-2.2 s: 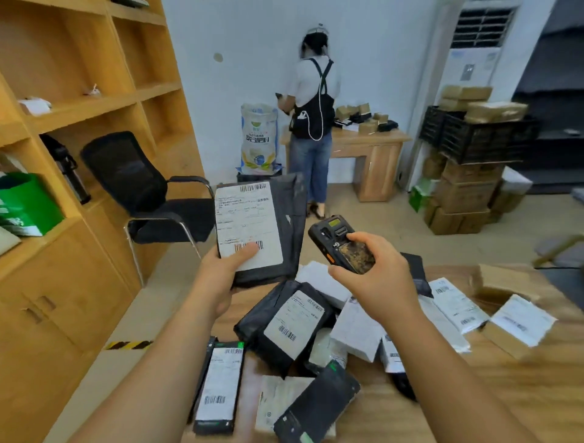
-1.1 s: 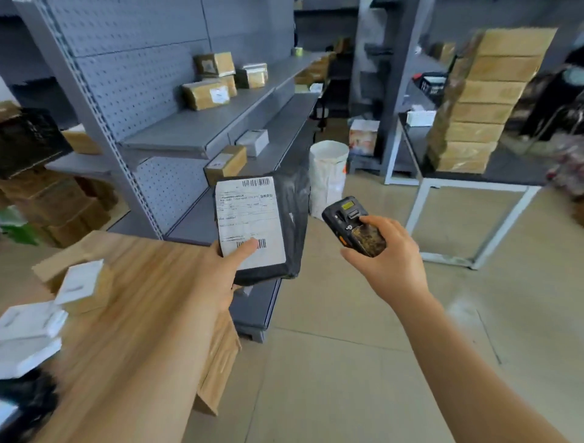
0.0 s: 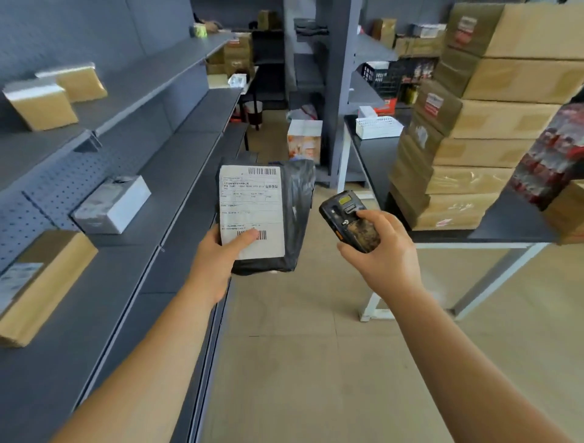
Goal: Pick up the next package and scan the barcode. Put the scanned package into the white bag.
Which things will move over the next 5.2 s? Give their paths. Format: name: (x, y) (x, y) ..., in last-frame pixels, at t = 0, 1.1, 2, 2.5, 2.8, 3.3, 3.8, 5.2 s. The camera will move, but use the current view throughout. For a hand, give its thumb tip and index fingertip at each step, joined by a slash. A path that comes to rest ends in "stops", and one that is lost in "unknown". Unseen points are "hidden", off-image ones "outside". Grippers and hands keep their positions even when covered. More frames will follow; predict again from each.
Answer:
black handheld barcode scanner: (350, 222) (292, 137) (277, 173) (278, 178) (277, 178) (276, 178) (270, 153) (55, 313)
black plastic package with white label: (265, 216) (253, 134) (257, 194) (252, 213) (252, 219) (251, 221) (249, 171) hidden
left hand: (255, 232)/(248, 218) (251, 138)/(247, 135) (255, 194)/(251, 196) (255, 221)/(258, 223) (259, 230)/(259, 232) (257, 233)/(255, 236) (254, 169)/(254, 170) (90, 406)/outside
right hand: (340, 245)/(357, 212) (289, 144)/(295, 135) (275, 177)/(279, 173) (277, 183)/(280, 177) (276, 181)/(279, 176) (274, 182)/(277, 177) (269, 157)/(272, 153) (105, 322)/(33, 309)

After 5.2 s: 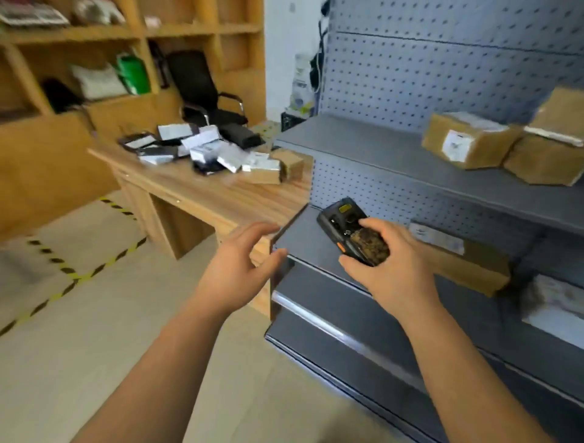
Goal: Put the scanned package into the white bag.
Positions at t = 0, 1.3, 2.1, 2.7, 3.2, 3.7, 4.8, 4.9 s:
black handheld barcode scanner: (352, 233) (89, 99) (173, 103) (181, 119) (182, 106) (164, 62) (149, 58) (150, 56)
black plastic package with long white label: (173, 132) (173, 132) (173, 132) (182, 132) (178, 116) (164, 54) (139, 42) (131, 42)
left hand: (286, 249)/(281, 229) (44, 99)/(46, 92) (147, 104)/(151, 101) (170, 133)/(174, 131) (165, 120)/(169, 118) (160, 70)/(160, 64) (136, 56)/(137, 55) (131, 52)/(135, 54)
right hand: (342, 260)/(357, 223) (78, 106)/(96, 98) (167, 109)/(177, 101) (174, 123)/(186, 119) (175, 110)/(186, 105) (159, 68)/(168, 60) (144, 64)/(153, 56) (144, 63)/(153, 54)

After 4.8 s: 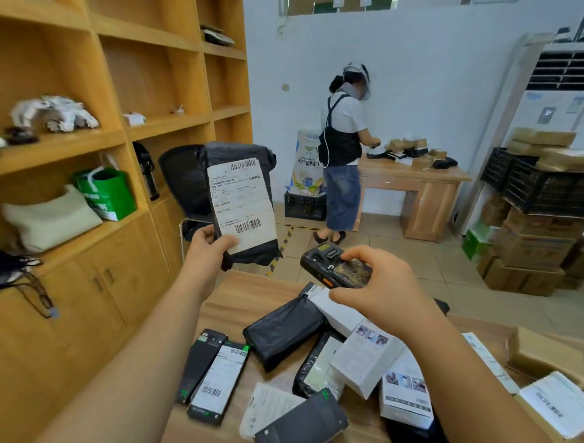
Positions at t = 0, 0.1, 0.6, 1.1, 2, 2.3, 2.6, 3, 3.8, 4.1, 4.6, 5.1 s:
black handheld barcode scanner: (336, 268) (338, 264) (344, 251) (416, 316) hidden hidden hidden hidden hidden hidden hidden hidden
black plastic package with long white label: (240, 205) (226, 211) (246, 217) (339, 262) hidden hidden hidden hidden hidden hidden hidden hidden
left hand: (234, 238)/(222, 228) (225, 232)/(224, 230) (252, 240)/(241, 226) (330, 282)/(333, 268) unknown
right hand: (332, 293)/(338, 257) (332, 289)/(340, 253) (333, 274)/(349, 242) (392, 334)/(432, 309) unknown

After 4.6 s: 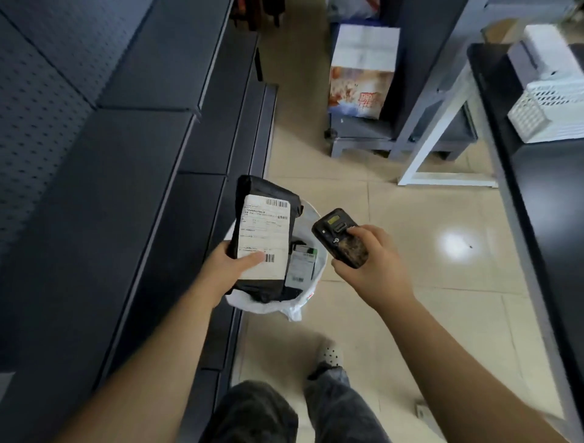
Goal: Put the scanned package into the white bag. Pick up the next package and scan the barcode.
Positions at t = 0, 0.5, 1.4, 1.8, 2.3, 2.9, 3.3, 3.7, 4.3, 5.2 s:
black handheld barcode scanner: (340, 238) (310, 234) (308, 232) (309, 226) (244, 173) hidden hidden hidden hidden hidden
black plastic package with long white label: (264, 237) (273, 244) (264, 259) (264, 261) (264, 261) hidden hidden hidden hidden hidden
left hand: (263, 256)/(251, 246) (273, 249)/(260, 246) (259, 263)/(254, 261) (263, 241)/(260, 234) (179, 265)/(154, 225) unknown
right hand: (336, 262)/(348, 229) (305, 248)/(316, 230) (303, 245)/(312, 227) (305, 242)/(314, 222) (249, 218)/(247, 156) unknown

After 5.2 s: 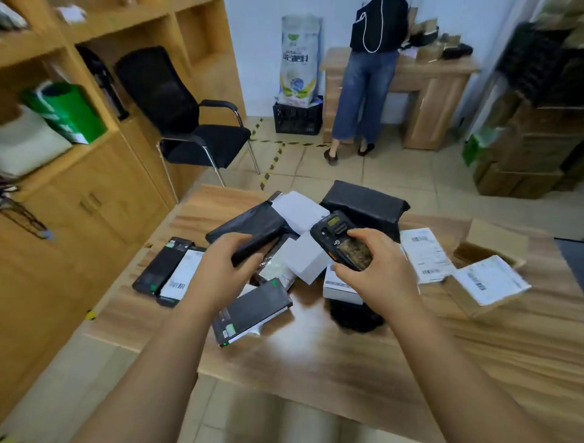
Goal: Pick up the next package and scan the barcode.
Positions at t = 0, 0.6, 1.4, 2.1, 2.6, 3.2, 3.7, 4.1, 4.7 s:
black handheld barcode scanner: (341, 241) (275, 228) (269, 228) (235, 139) (228, 146) (247, 122) (240, 115) (270, 162) hidden
boxy black plastic package with white label: (250, 228) (252, 227) (244, 219) (201, 108) (181, 85) (163, 96) (168, 99) (231, 122) outside
left hand: (259, 255)/(253, 239) (240, 256)/(236, 225) (238, 237)/(232, 225) (193, 141)/(186, 130) (184, 122)/(166, 107) (159, 115)/(154, 115) (159, 118)/(162, 111) (194, 136)/(224, 134) outside
right hand: (337, 265)/(347, 234) (267, 243)/(282, 225) (260, 240)/(276, 224) (225, 158)/(241, 130) (222, 163)/(234, 139) (241, 145)/(251, 112) (228, 138)/(245, 104) (252, 180)/(281, 152) unknown

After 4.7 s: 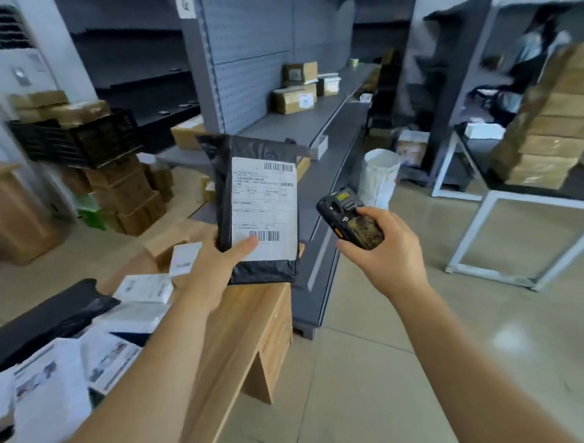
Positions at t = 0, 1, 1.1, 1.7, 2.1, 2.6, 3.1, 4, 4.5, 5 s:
black handheld barcode scanner: (350, 219) (484, 134) (478, 130) (433, 109) (417, 106) (420, 115) (400, 144) (403, 158) (403, 159) (400, 151)
boxy black plastic package with white label: (257, 209) (435, 129) (432, 125) (400, 106) (391, 103) (396, 113) (383, 144) (384, 182) (385, 188) (386, 179)
left hand: (263, 241)/(249, 224) (433, 138)/(425, 136) (429, 136)/(423, 133) (398, 115)/(393, 112) (390, 110)/(387, 107) (396, 118)/(393, 117) (384, 144)/(379, 147) (384, 181)/(379, 184) (384, 187)/(381, 190) (386, 163)/(383, 165)
right hand: (338, 241)/(355, 209) (476, 143)/(489, 130) (470, 139)/(482, 126) (430, 115)/(435, 106) (414, 111)/(419, 104) (417, 118)/(421, 114) (399, 145)/(401, 144) (402, 160)/(404, 158) (402, 161)/(404, 158) (399, 153)/(401, 151)

